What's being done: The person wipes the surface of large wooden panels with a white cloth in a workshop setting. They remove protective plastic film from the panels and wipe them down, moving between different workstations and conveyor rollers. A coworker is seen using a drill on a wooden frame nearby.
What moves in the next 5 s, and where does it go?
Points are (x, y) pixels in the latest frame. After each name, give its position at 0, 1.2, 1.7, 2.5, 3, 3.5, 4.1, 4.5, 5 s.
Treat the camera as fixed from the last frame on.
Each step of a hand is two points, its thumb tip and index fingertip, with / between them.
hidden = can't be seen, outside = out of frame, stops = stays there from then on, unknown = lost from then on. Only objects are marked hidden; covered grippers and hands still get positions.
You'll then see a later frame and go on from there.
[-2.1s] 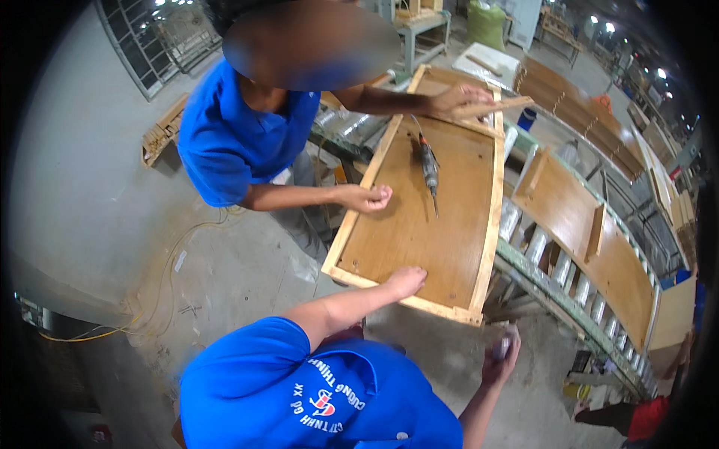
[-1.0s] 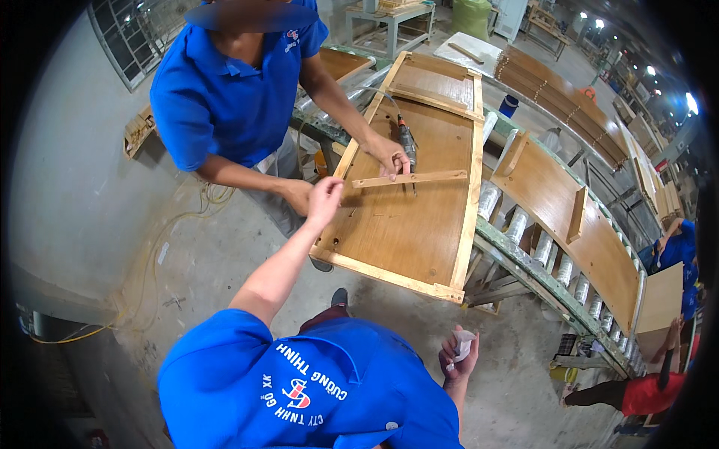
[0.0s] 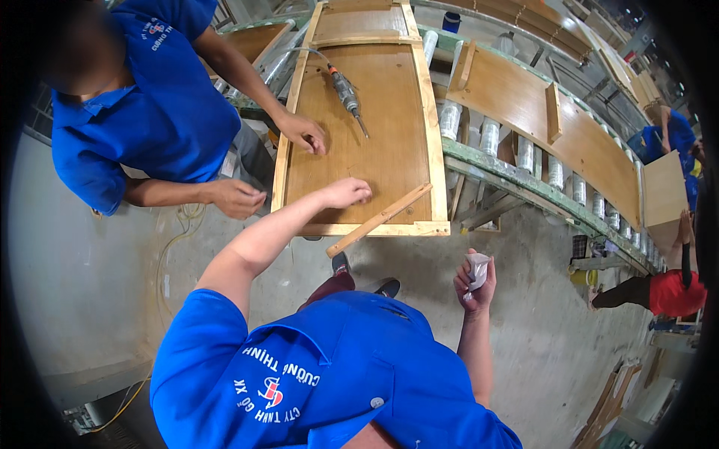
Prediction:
small white glue bag: (477, 271) (488, 265) (478, 279) (477, 274) (477, 263) (469, 264) (466, 267) (478, 261) (474, 216)
narrow wooden slat: (380, 219) (394, 138) (357, 215) (356, 217) (354, 218) (355, 220) stops
left hand: (370, 197)/(371, 195) (396, 138)/(397, 116) (358, 221)/(364, 208) (364, 217)/(367, 213) (357, 243)/(355, 207) (335, 209)/(330, 187) (372, 238)/(368, 212) (352, 236)/(352, 208) (357, 239)/(358, 212)
right hand: (492, 256)/(471, 249) (501, 252)/(482, 244) (492, 266)/(474, 258) (490, 261)/(472, 255) (490, 250)/(472, 243) (481, 248)/(461, 245) (478, 251)/(457, 247) (492, 247)/(474, 236) (490, 209)/(473, 197)

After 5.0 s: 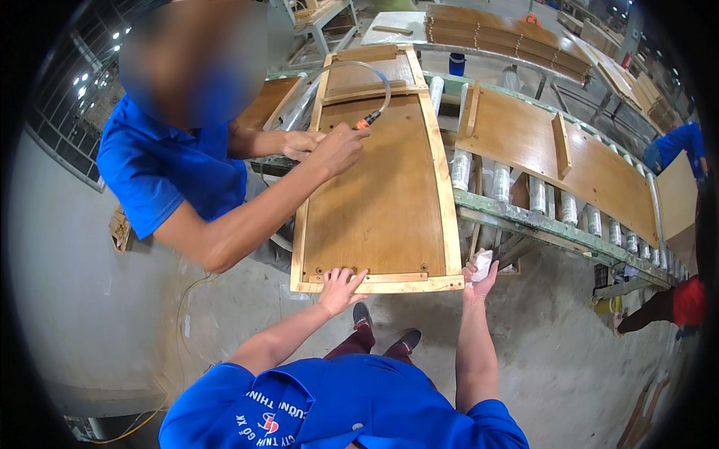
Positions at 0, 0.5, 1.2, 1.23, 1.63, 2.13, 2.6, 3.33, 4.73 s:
small white glue bag: (482, 265) (486, 269) (498, 330) (498, 330) (500, 320) (500, 322) (504, 357) (482, 420) outside
left hand: (366, 297)/(366, 270) (362, 300)/(357, 266) (400, 292)/(403, 271) (399, 292)/(402, 271) (399, 293)/(403, 270) (399, 292)/(402, 270) (399, 291)/(404, 269) (393, 287)/(400, 268) (609, 414)/(611, 411)
right hand: (497, 256)/(479, 246) (502, 265)/(485, 257) (513, 325)/(497, 313) (513, 325)/(497, 312) (514, 314)/(497, 302) (516, 314)/(492, 302) (519, 351)/(496, 334) (494, 422)/(491, 403) unknown

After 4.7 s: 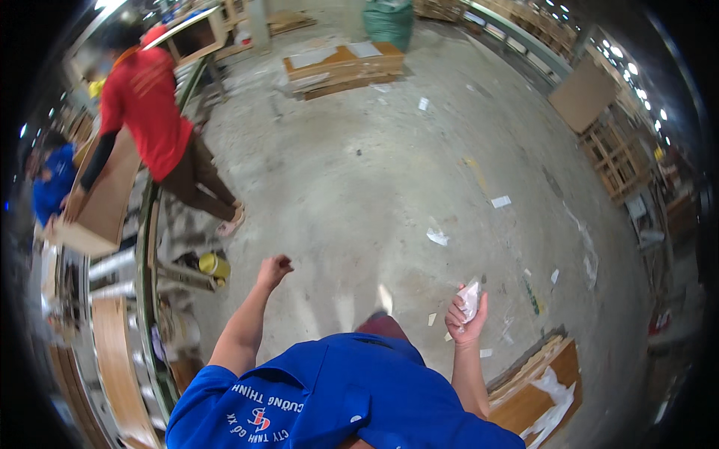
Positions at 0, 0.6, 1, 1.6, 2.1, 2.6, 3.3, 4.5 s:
small white glue bag: (470, 301) (425, 112) (423, 87) (420, 39) (385, 25) (374, 26) (373, 36) (397, 37)
wide torn white protective sheet: (311, 56) (311, 56) (311, 56) (311, 56) (311, 56) (311, 56) (323, 54) (356, 36)
narrow white protective sheet: (363, 49) (363, 49) (363, 49) (363, 49) (363, 49) (363, 49) (363, 49) (374, 25)
left hand: (293, 270)/(289, 264) (321, 131)/(326, 131) (349, 84)/(347, 85) (325, 87)/(322, 89) (322, 59)/(321, 62) (324, 58)/(323, 62) (329, 53)/(331, 54) (377, 30)/(376, 29)
right hand: (486, 291)/(462, 284) (437, 105)/(413, 103) (429, 84)/(414, 82) (422, 38)/(414, 35) (386, 25)/(380, 23) (373, 27)/(370, 26) (374, 38)/(369, 36) (398, 39)/(394, 37)

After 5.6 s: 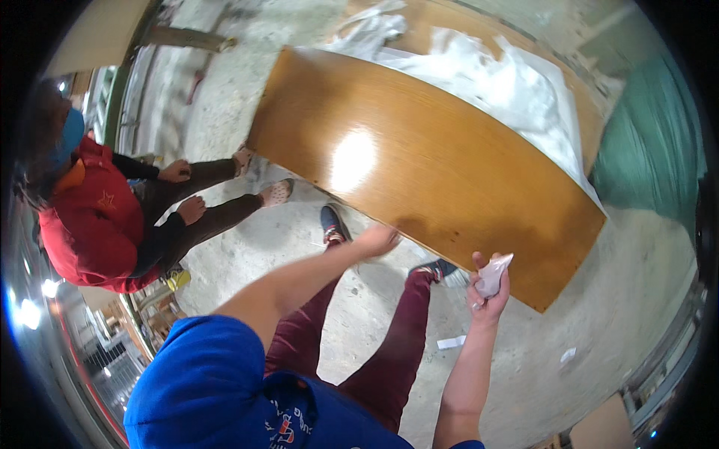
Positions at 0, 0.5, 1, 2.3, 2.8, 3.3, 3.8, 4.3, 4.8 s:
small white glue bag: (492, 275) (324, 109) (299, 55) (293, 69) (281, 93) (276, 103) (264, 135) (262, 139) (270, 144)
left hand: (400, 239)/(396, 233) (300, 290)/(301, 283) (286, 275)/(290, 271) (289, 271)/(290, 268) (292, 274)/(294, 270) (294, 275)/(295, 272) (298, 279)/(300, 274) (299, 281)/(299, 277) (307, 287)/(308, 282)
right hand: (507, 268)/(495, 253) (320, 98)/(321, 96) (290, 52)/(300, 49) (283, 69)/(294, 65) (273, 93)/(282, 88) (269, 103)/(277, 97) (258, 137)/(264, 131) (256, 141)/(263, 135) (263, 147)/(271, 141)

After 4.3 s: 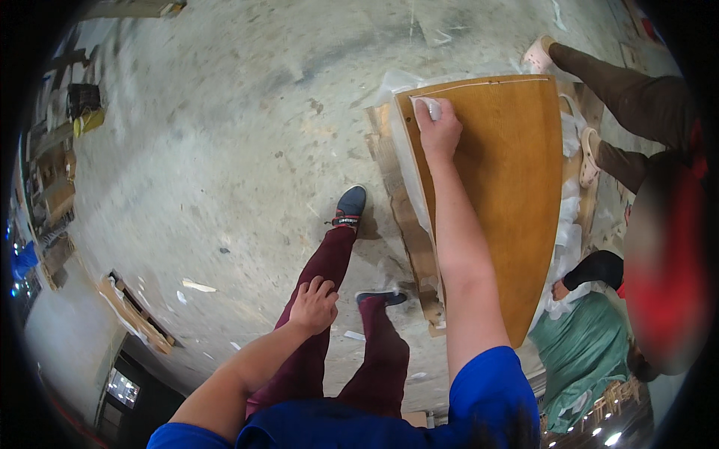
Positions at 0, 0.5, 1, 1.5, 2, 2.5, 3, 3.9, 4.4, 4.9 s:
small white glue bag: (427, 108) (432, 132) (436, 142) (446, 211) (447, 244) (446, 259) (445, 302) (446, 322) (445, 346) (446, 348)
left hand: (332, 306)/(334, 299) (336, 313)/(337, 305) (342, 316)/(335, 306) (338, 317)/(332, 310) (334, 318)/(328, 311) (330, 317)/(326, 309) (327, 315)/(324, 308) (326, 314)/(325, 308) (359, 320)/(363, 317) (474, 332)/(497, 320)
right hand: (419, 101)/(430, 103) (422, 125)/(432, 124) (427, 135)/(436, 135) (442, 205)/(447, 204) (445, 239)/(449, 237) (444, 254)/(448, 253) (445, 299)/(448, 297) (447, 319)/(448, 318) (448, 344)/(449, 343) (448, 346)/(449, 346)

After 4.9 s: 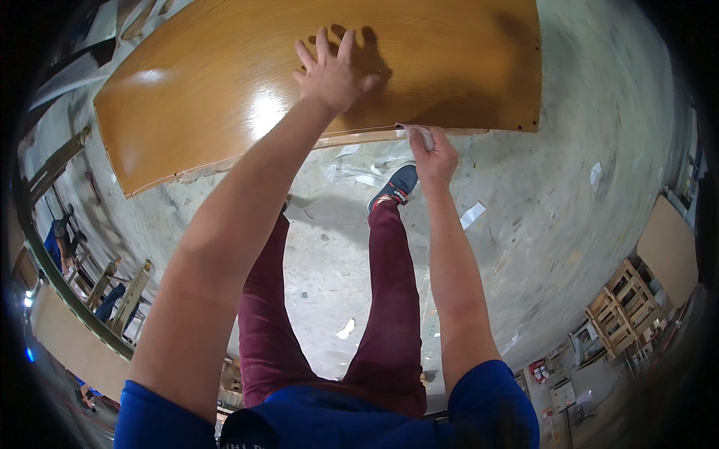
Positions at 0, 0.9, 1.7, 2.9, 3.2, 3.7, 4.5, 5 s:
small white glue bag: (420, 136) (527, 145) (539, 137) (546, 57) (549, 38) outside outside outside
left hand: (378, 76)/(350, 30) (409, 71)/(363, 22) unknown
right hand: (414, 131)/(420, 127) (525, 136)/(527, 140) (539, 127)/(542, 133) (542, 47)/(547, 54) (544, 28)/(549, 36) outside outside outside

